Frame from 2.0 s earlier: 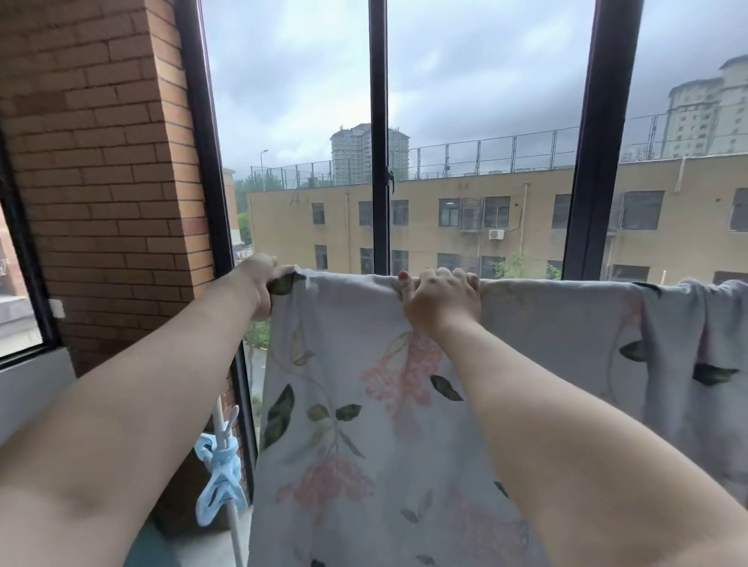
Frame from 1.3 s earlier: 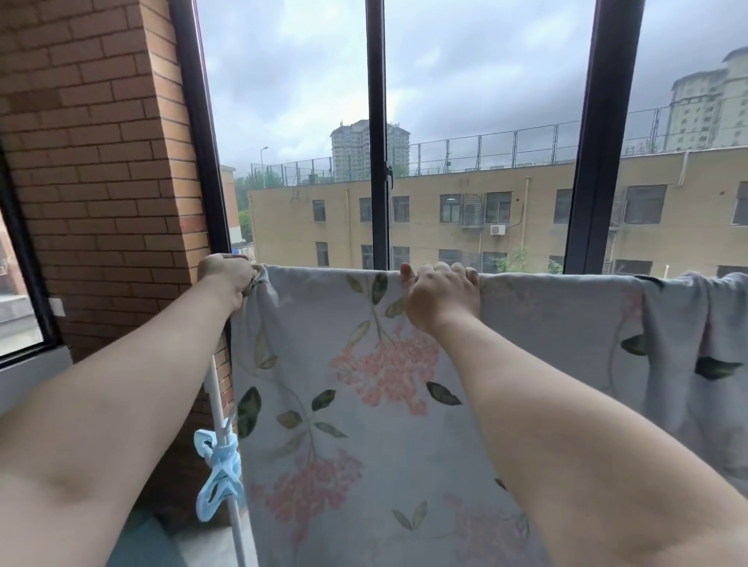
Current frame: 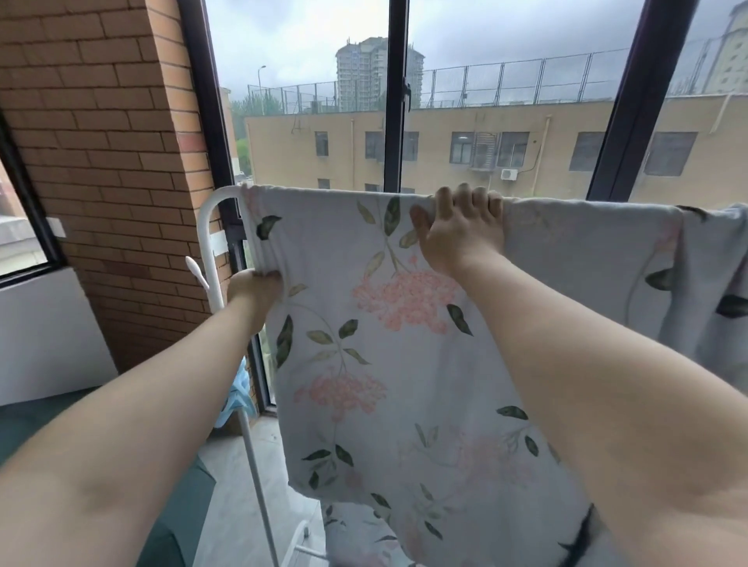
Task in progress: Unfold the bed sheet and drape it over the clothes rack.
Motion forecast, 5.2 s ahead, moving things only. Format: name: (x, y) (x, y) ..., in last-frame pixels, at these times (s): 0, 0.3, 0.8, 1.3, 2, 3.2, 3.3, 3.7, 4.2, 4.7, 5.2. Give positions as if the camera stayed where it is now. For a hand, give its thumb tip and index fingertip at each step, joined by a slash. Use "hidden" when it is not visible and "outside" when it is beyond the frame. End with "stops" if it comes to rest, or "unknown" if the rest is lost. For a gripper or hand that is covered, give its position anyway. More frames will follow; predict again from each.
floral bed sheet: (479, 357) (503, 352) (486, 346) (456, 395) (432, 465) (429, 497) (422, 494) (414, 495) (406, 494) (410, 507) (479, 384)
left hand: (271, 272)/(268, 277) (301, 319)/(293, 335) (312, 444)/(300, 452) (311, 484)/(299, 482) (312, 481)/(302, 478) (325, 472)/(313, 473) (318, 470)/(305, 473) (307, 478)/(294, 482) (312, 506)/(301, 510) (315, 518)/(302, 527) outside
right hand: (419, 207)/(444, 205) (412, 335)/(419, 298) (428, 506)/(463, 538) (449, 502)/(468, 522) (461, 540)/(467, 537) (437, 535)/(440, 545) (428, 531)/(432, 540) (414, 541)/(419, 546) (416, 566)/outside outside outside

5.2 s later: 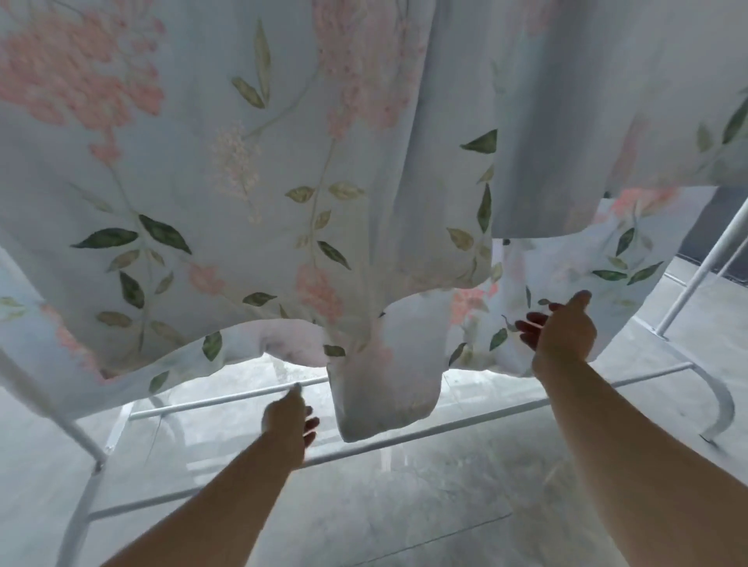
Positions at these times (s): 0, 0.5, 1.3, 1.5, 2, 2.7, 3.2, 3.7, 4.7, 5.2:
floral bed sheet: (351, 181) (351, 181) (463, 181) (470, 179) (499, 186) (506, 192) (496, 199) (511, 200) (405, 209) (363, 226)
left hand: (302, 383)/(306, 401) (603, 250)/(572, 259) (561, 175)/(566, 172) (560, 193)/(549, 190) (509, 223)/(501, 224) (490, 260)/(481, 264) (475, 291)/(470, 300) (490, 299)/(484, 308) (329, 322)/(311, 317) (222, 360)/(217, 349)
right hand: (584, 294)/(542, 304) (738, 215)/(689, 227) (680, 207)/(687, 201) (681, 225)/(690, 211) (656, 247)/(679, 231) (652, 278)/(676, 269) (648, 283)/(674, 287) (571, 348)/(563, 345) (414, 346)/(413, 357) (412, 322)/(396, 342)

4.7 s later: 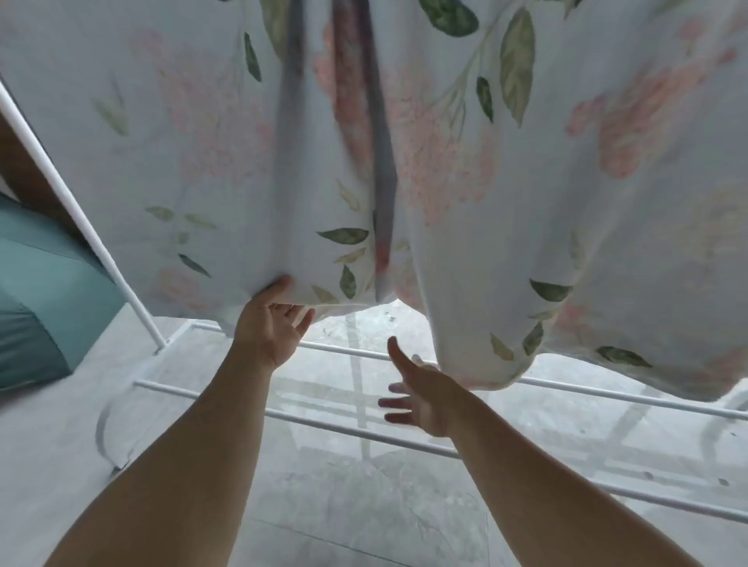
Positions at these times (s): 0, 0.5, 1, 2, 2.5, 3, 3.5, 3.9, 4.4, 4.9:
floral bed sheet: (409, 175) (380, 193) (374, 189) (385, 201) outside hidden hidden hidden outside outside
left hand: (296, 281)/(298, 275) (216, 292)/(220, 282) (207, 312)/(229, 316) (263, 304)/(271, 317) (45, 63)/(56, 52) unknown
right hand: (386, 336)/(407, 354) (411, 314)/(393, 331) (411, 296)/(408, 291) (410, 332)/(403, 328) (146, 0)/(126, 30) unknown

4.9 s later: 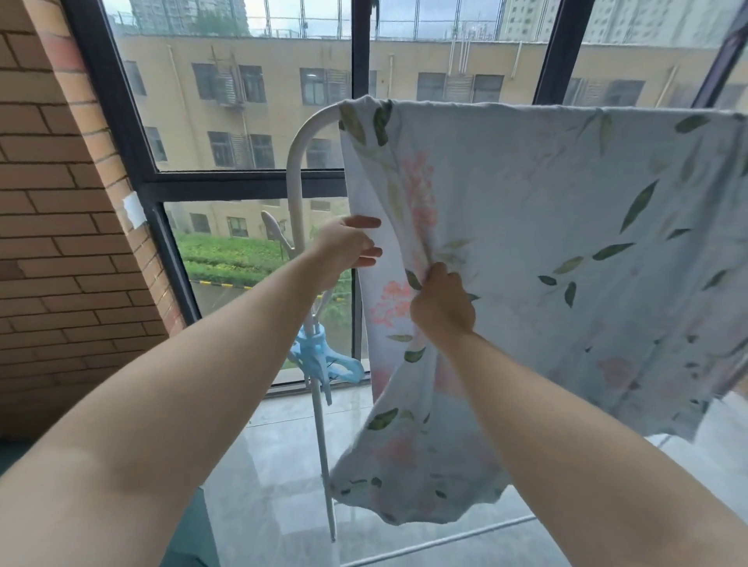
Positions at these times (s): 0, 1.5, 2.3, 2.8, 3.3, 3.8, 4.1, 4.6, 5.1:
floral bed sheet: (538, 286) (478, 283) (495, 284) (522, 280) (549, 323) (527, 345) (550, 357) (585, 349) (556, 309)
left hand: (362, 247)/(376, 228) (328, 302)/(332, 296) (269, 365)/(271, 371) (287, 347)/(292, 351) (336, 317)/(337, 319) (346, 337)/(349, 340) (353, 326)/(362, 322) (378, 317)/(386, 312) (387, 292)/(394, 296)
right hand: (429, 297)/(433, 281) (363, 416)/(379, 379) (306, 437)/(315, 444) (319, 434)/(329, 425) (316, 430)/(325, 433) (290, 415)/(290, 415) (311, 393)/(321, 408) (356, 376)/(352, 404) (377, 352)/(376, 364)

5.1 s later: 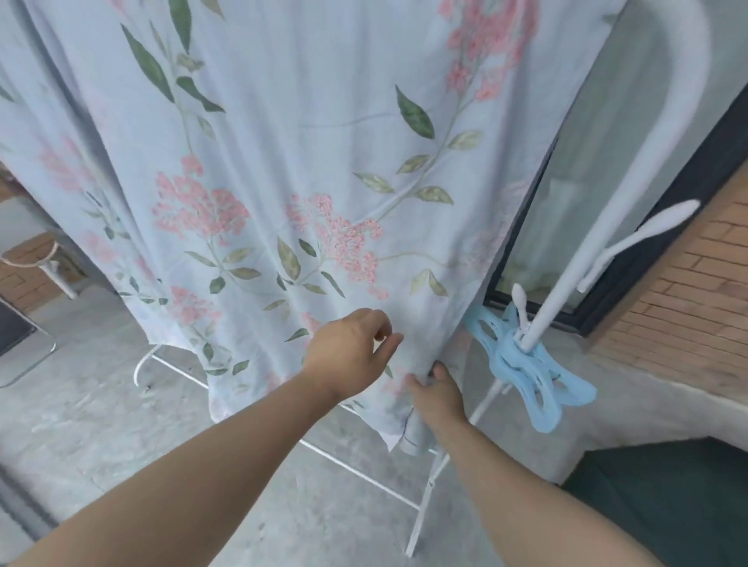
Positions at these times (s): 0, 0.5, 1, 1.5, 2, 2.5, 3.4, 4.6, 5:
floral bed sheet: (304, 193) (314, 173) (346, 198) (312, 193) (389, 264) (376, 261) (323, 276) (339, 222) (335, 236)
left hand: (397, 331)/(383, 334) (493, 318)/(442, 336) (518, 300)/(496, 318) (604, 47)/(598, 18) outside outside outside outside outside
right hand: (407, 376)/(417, 368) (426, 420)/(434, 433) (486, 443)/(489, 470) (496, 426)/(496, 448) (520, 430)/(522, 459) (493, 463)/(483, 468) (492, 341)/(490, 352) outside outside

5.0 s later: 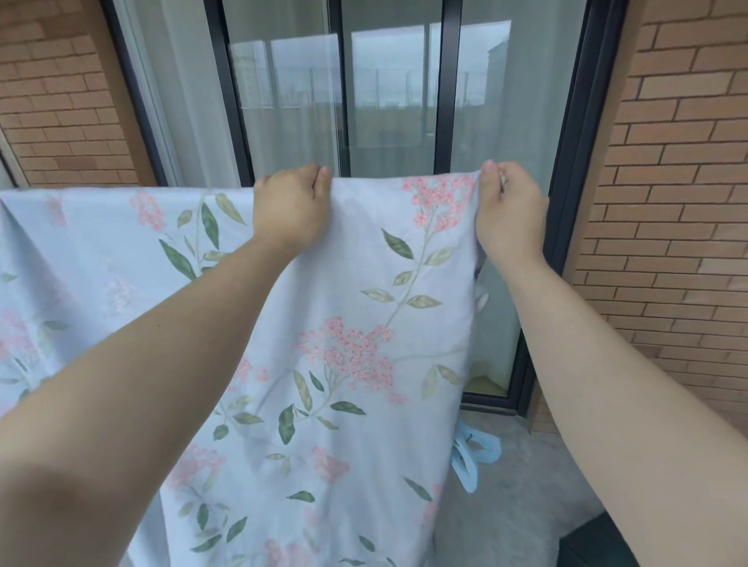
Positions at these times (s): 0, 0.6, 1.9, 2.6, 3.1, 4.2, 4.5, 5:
floral bed sheet: (263, 351) (281, 366) (264, 359) (320, 375) (324, 372) (329, 363) (312, 348) (324, 348)
left hand: (319, 167)/(309, 199) (358, 165)/(351, 193) (312, 168)/(299, 211) (449, 184)/(422, 213) (441, 182)/(415, 212) (448, 172)/(417, 212) (417, 158)/(389, 198) (384, 160)/(373, 193)
right hand: (495, 164)/(487, 197) (467, 210)/(455, 199) (462, 226)/(518, 242) (466, 270)/(459, 278) (426, 357)/(423, 350) (516, 198)/(489, 213) (533, 171)/(513, 190) (569, 143)/(546, 173)

